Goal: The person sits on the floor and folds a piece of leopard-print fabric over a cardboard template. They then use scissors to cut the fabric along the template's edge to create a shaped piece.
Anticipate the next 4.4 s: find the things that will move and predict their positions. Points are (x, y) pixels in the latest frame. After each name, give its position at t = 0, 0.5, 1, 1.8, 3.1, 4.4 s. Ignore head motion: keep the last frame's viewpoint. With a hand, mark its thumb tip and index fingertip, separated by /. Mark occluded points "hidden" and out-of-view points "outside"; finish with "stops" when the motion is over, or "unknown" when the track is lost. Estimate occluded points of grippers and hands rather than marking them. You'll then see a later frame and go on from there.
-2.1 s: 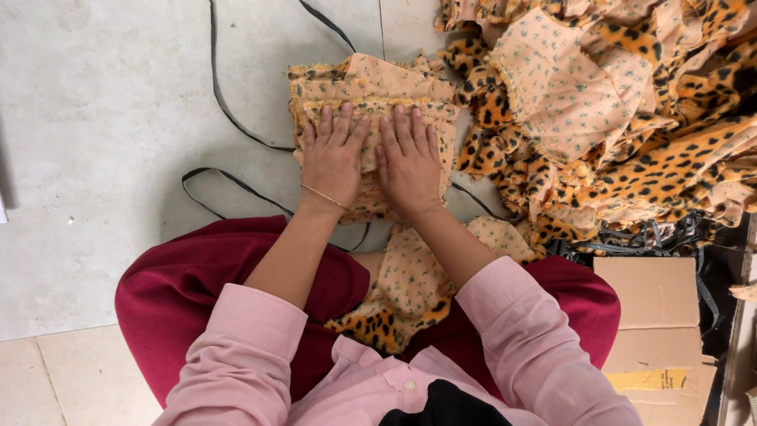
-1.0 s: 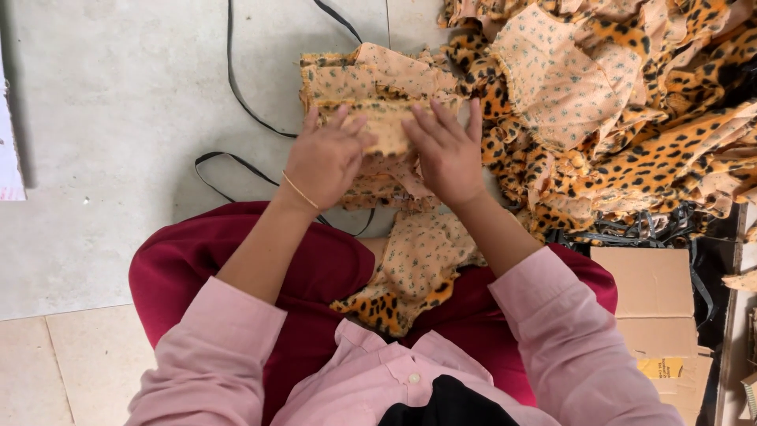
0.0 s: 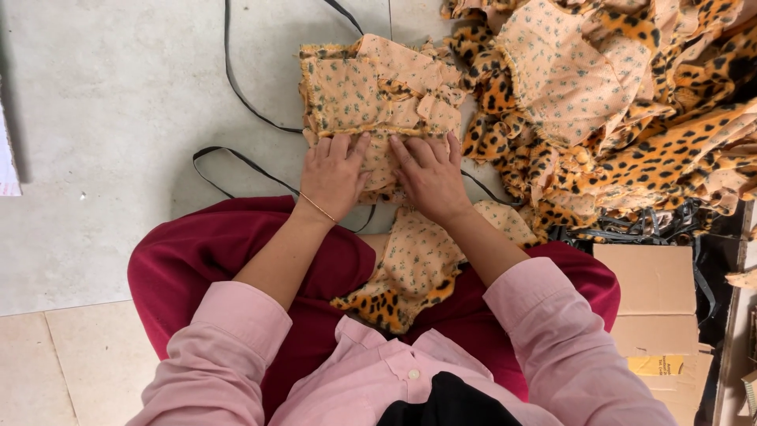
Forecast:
folded peach patterned fabric strip: (378, 160) (378, 154) (389, 155) (399, 169) stops
small leopard-print fabric scrap: hidden hidden hidden (504, 102) (398, 115) (386, 96)
left hand: (365, 173)/(368, 135) (363, 160)/(353, 119) (369, 151)/(373, 115) (397, 141)/(408, 109) (347, 103)/(398, 115) (385, 110)/(389, 78)
right hand: (397, 168)/(390, 137) (394, 159)/(401, 120) (397, 159)/(400, 121) (495, 131)/(504, 92) (423, 138)/(396, 121) (391, 117)/(395, 80)

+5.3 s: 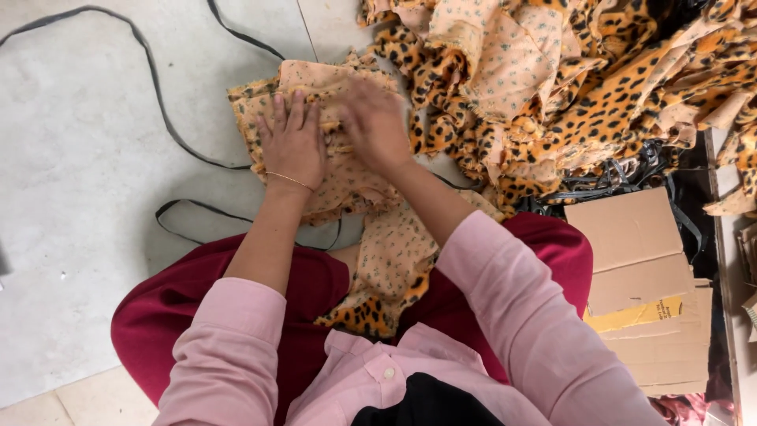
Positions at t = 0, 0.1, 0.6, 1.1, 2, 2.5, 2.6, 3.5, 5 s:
broad peach and leopard-print fabric piece: (515, 59) (515, 59) (512, 65) (577, 59) (501, 39) (518, 47) (513, 48) (478, 22) (478, 22)
small peach patterned fabric scrap: hidden hidden hidden hidden hidden (520, 85) (515, 86) (501, 71) (239, 127)
peach patterned fabric offcut: hidden hidden hidden hidden hidden hidden hidden (589, 36) (323, 128)
left hand: (321, 130)/(315, 102) (327, 131)/(320, 99) (391, 152)/(394, 123) (454, 134)/(449, 108) (507, 76)/(481, 58) (524, 65)/(507, 27) (501, 64)/(487, 28) (497, 65)/(500, 42) (236, 128)/(219, 109)
right hand: (336, 110)/(332, 94) (391, 84)/(381, 74) (539, 65)/(526, 80) (603, 69)/(622, 35) (567, 46)/(558, 40) (536, 80)/(574, 11) (533, 80)/(572, 10) (587, 53)/(600, 26) (347, 125)/(335, 104)

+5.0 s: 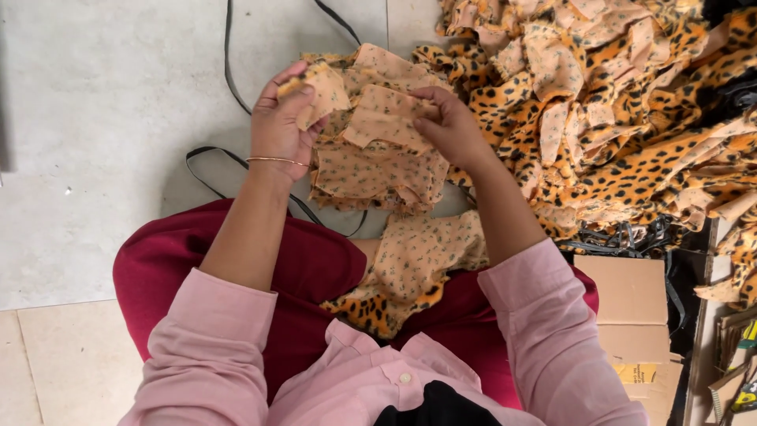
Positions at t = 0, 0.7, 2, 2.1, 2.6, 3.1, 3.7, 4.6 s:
small peach patterned fabric scrap: (317, 92) (330, 93) (349, 101) (352, 96) (343, 99) (366, 108) (361, 109) (350, 106)
peach patterned fabric offcut: (388, 118) (396, 117) (437, 128) stops
left hand: (315, 92)/(304, 69) (327, 91)/(321, 70) (353, 130)/(334, 112) (348, 116)/(345, 123) (352, 132)/(352, 130) (359, 130)/(352, 129) (369, 127)/(392, 106) (348, 113)/(357, 102)
right hand: (414, 121)/(407, 99) (336, 168)/(351, 114) (369, 79)/(370, 57) (371, 86)/(370, 73) (360, 110)/(361, 85) (361, 154)/(370, 133) (395, 121)/(395, 97) (385, 124)/(388, 97)

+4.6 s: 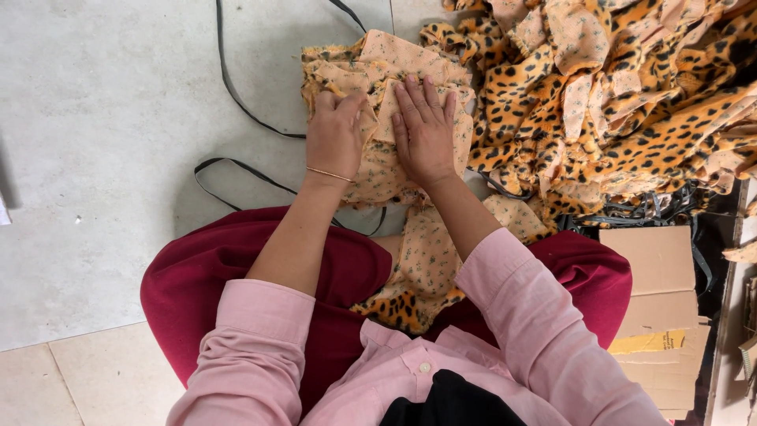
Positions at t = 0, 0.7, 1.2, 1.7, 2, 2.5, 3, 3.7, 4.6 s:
printed brown cardboard template: (654, 286) (654, 286) (654, 286) (654, 286) (654, 286) (654, 286) (639, 276) (672, 285) (745, 273)
left hand: (357, 108)/(365, 95) (373, 111)/(387, 82) (381, 122)/(382, 83) (381, 121)/(381, 83) (427, 124)/(409, 86) (676, 261)/(723, 238) (712, 312)/(644, 254) (746, 297)/(659, 264) outside/(705, 257)
right hand: (396, 115)/(397, 85) (394, 120)/(399, 85) (386, 121)/(393, 84) (387, 120)/(395, 82) (432, 121)/(434, 89) (687, 264)/(703, 248) (608, 309)/(641, 292) (640, 288)/(656, 284) outside

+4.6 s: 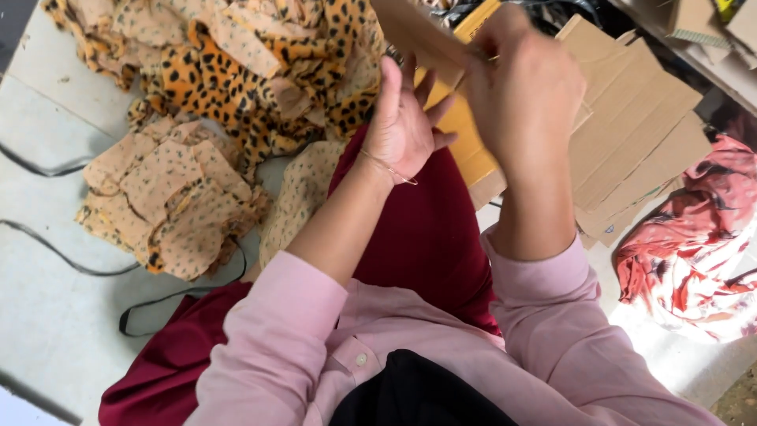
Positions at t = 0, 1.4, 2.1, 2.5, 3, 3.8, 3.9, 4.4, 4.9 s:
printed brown cardboard template: (432, 33) (113, 204) (109, 214) (54, 230) (70, 261) stops
rectangular peach and leopard-print fabric piece: hidden hidden hidden hidden hidden outside (54, 152) (115, 178) (105, 206)
left hand: (377, 70)/(414, 48) (114, 254)/(93, 249) (134, 252)/(114, 242) (142, 226)/(112, 202) (181, 217)/(153, 188) (69, 178)/(126, 151) (47, 188)/(97, 160) (127, 205)/(88, 201) (97, 239)/(71, 234)
right hand: (476, 60)/(487, 56) (187, 149)/(184, 137) (195, 152)/(182, 142) (148, 190)/(128, 183) (175, 202)/(150, 188) (85, 105)/(69, 118) (123, 197)/(118, 189) (154, 123)/(143, 102) (153, 124)/(137, 115)

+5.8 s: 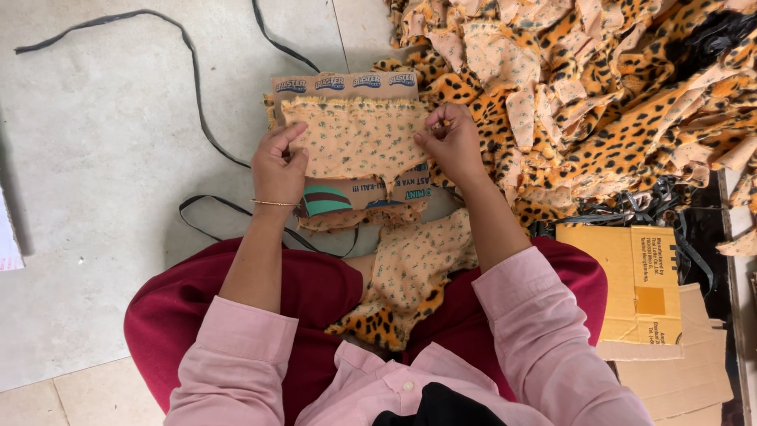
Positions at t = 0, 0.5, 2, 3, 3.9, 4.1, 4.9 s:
rectangular peach and leopard-print fabric piece: (355, 137) (345, 111) (340, 114) (353, 107) stops
peach fabric piece with leopard-print edge: (503, 57) (503, 57) (503, 57) (508, 75) (415, 128) (369, 168) (356, 171)
left hand: (304, 153)/(305, 124) (291, 132)/(288, 102) (291, 134)/(290, 111) (459, 86)/(482, 62) (345, 130)/(354, 123) (280, 168)/(296, 175) (294, 170)/(267, 140)
right hand: (419, 134)/(427, 127) (415, 104)/(408, 92) (414, 105)/(415, 96) (467, 100)/(472, 70) (493, 125)/(481, 124) (441, 199)/(428, 186) (421, 142)/(424, 111)

